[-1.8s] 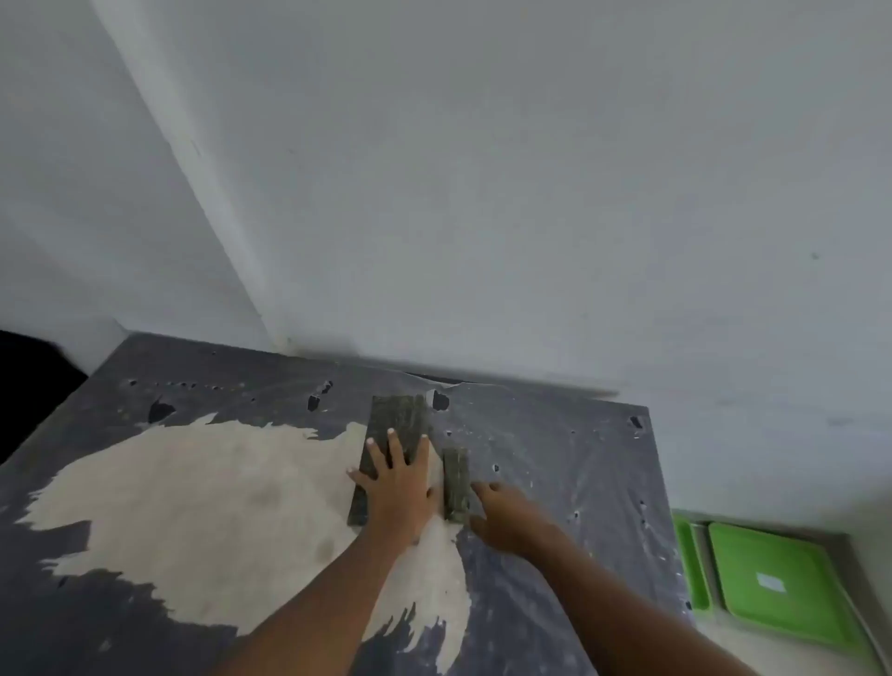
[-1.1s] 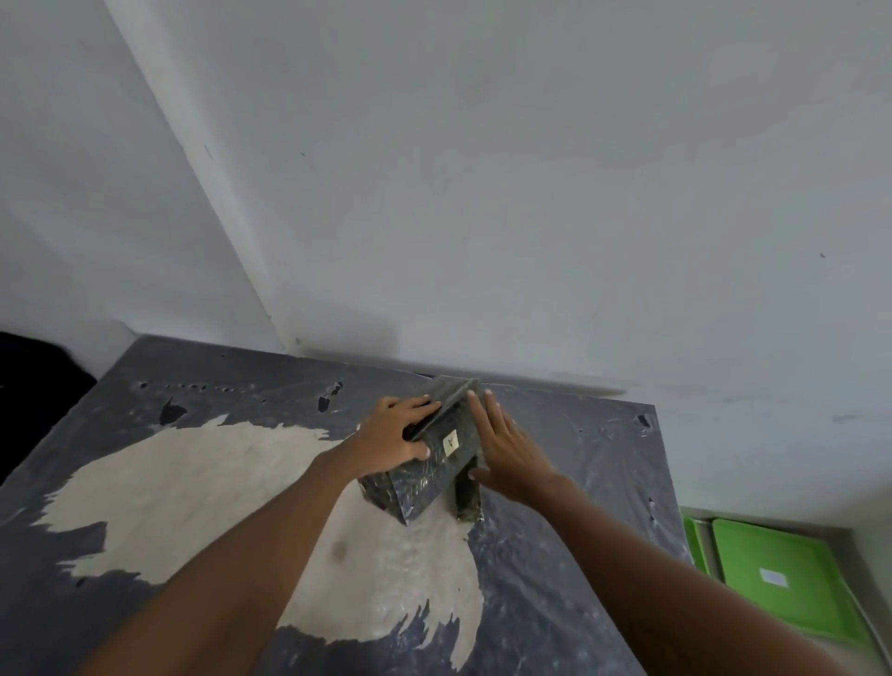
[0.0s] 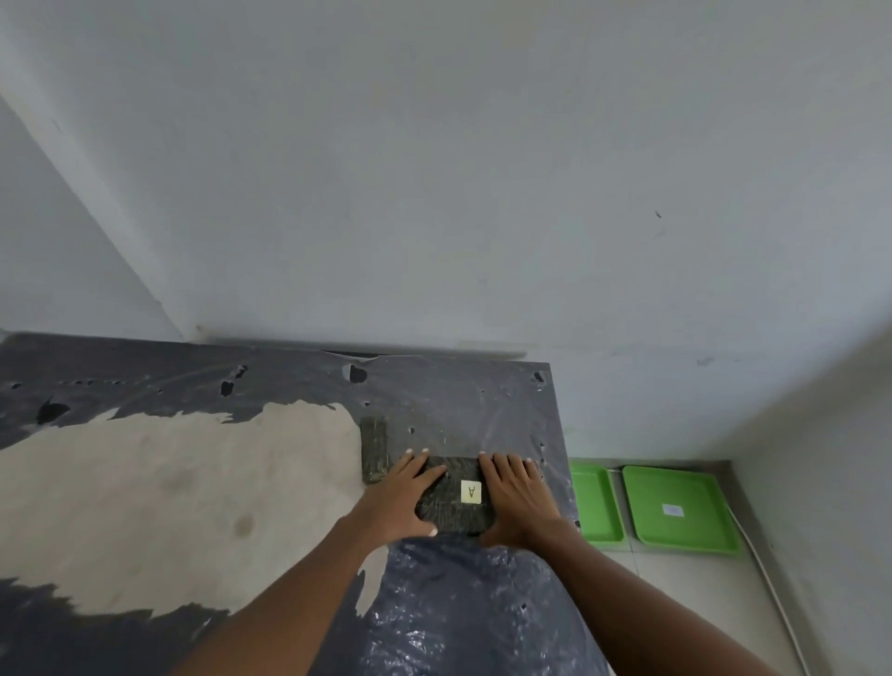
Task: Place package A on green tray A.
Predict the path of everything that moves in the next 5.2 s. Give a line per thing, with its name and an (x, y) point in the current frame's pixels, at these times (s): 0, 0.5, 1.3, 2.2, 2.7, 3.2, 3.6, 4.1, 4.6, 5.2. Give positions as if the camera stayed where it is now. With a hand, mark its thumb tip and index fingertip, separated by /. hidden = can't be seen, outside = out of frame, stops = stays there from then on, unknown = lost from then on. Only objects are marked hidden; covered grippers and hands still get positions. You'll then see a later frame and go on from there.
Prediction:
large black wrapped package labeled A: (460, 495) (461, 476) (463, 487) (470, 534) (530, 615) (643, 620) (759, 550) (701, 513) (610, 497) (578, 481)
left hand: (437, 528)/(440, 463) (464, 475)/(436, 461) (461, 539)/(461, 444) (438, 587)/(441, 485) outside/(500, 558) outside/(608, 557) (754, 600)/(718, 505) (696, 550)/(666, 480) (608, 522)/(594, 476) (574, 502)/(564, 461)
right hand: (472, 543)/(484, 454) (457, 483)/(500, 469) (503, 498)/(505, 434) (503, 587)/(506, 482) outside/(576, 560) outside/(717, 563) (814, 609)/(825, 509) (750, 541)/(751, 478) (644, 522)/(654, 488) (610, 503)/(617, 478)

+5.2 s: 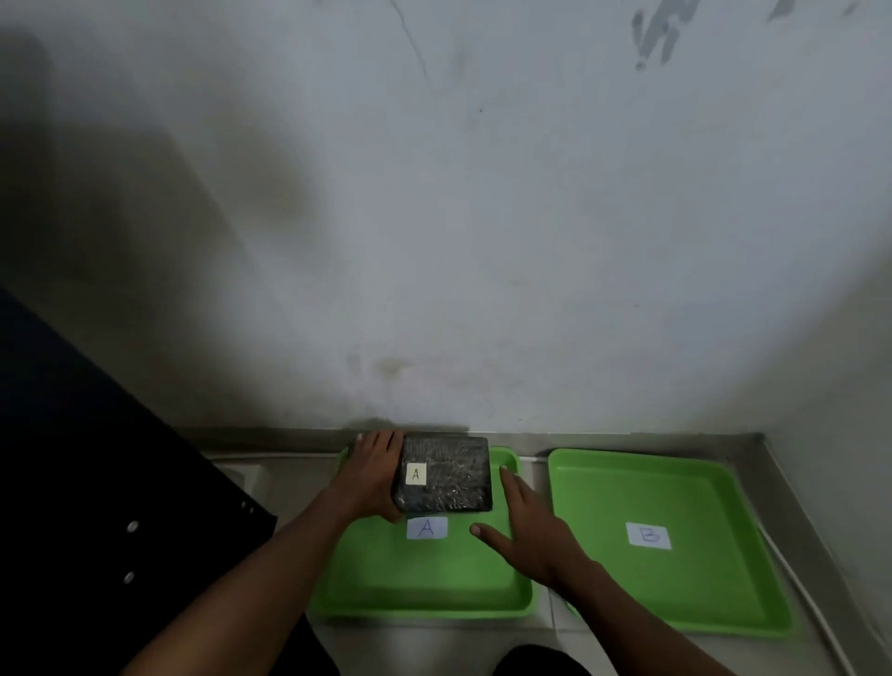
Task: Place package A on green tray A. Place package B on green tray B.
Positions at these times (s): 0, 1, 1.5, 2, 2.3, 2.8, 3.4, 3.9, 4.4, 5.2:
large black wrapped package labeled A: (421, 474) (410, 473) (400, 477) stops
left hand: (404, 519)/(400, 431) (392, 521)/(388, 439) (385, 504)/(387, 441) unknown
right hand: (471, 523)/(504, 465) (454, 528)/(472, 479) (463, 504)/(484, 450) unknown

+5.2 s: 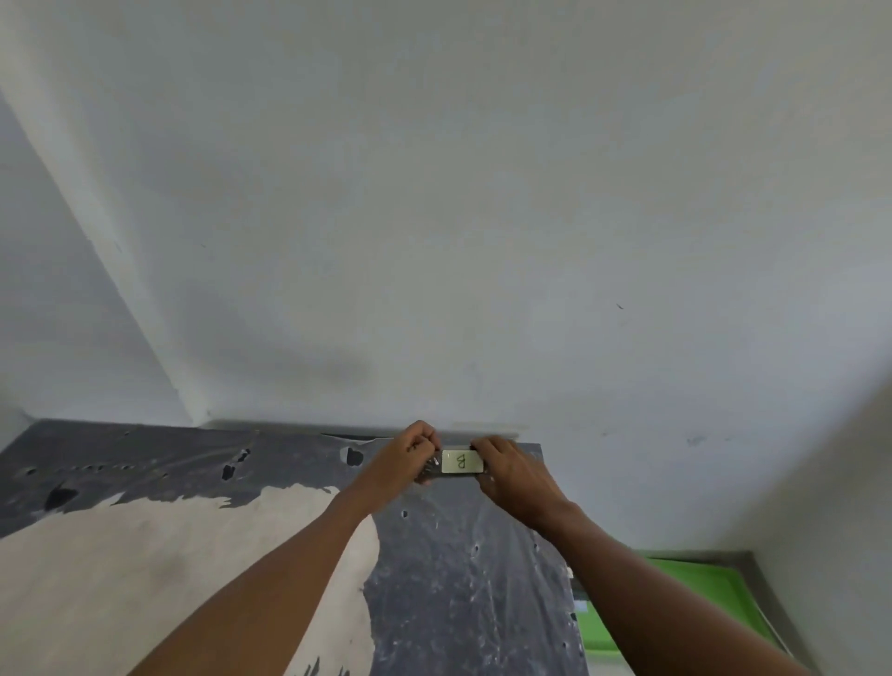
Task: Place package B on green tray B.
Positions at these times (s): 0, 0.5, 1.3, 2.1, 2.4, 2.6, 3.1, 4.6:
small narrow black package labeled B: (459, 461) (507, 448) (542, 521) (717, 554) (832, 573) (855, 596) (766, 608) (663, 586)
left hand: (427, 447)/(437, 452) (504, 454)/(480, 432) (536, 526)/(531, 508) (700, 532)/(699, 529) (765, 575)/(773, 570) (804, 610)/(802, 599) (724, 604)/(725, 593) (613, 601)/(615, 590)
right hand: (480, 471)/(475, 445) (523, 482)/(532, 453) (575, 546)/(571, 499) (751, 583)/(735, 537) (874, 599)/(844, 556) outside/(864, 575) (793, 617)/(770, 591) (676, 588)/(662, 573)

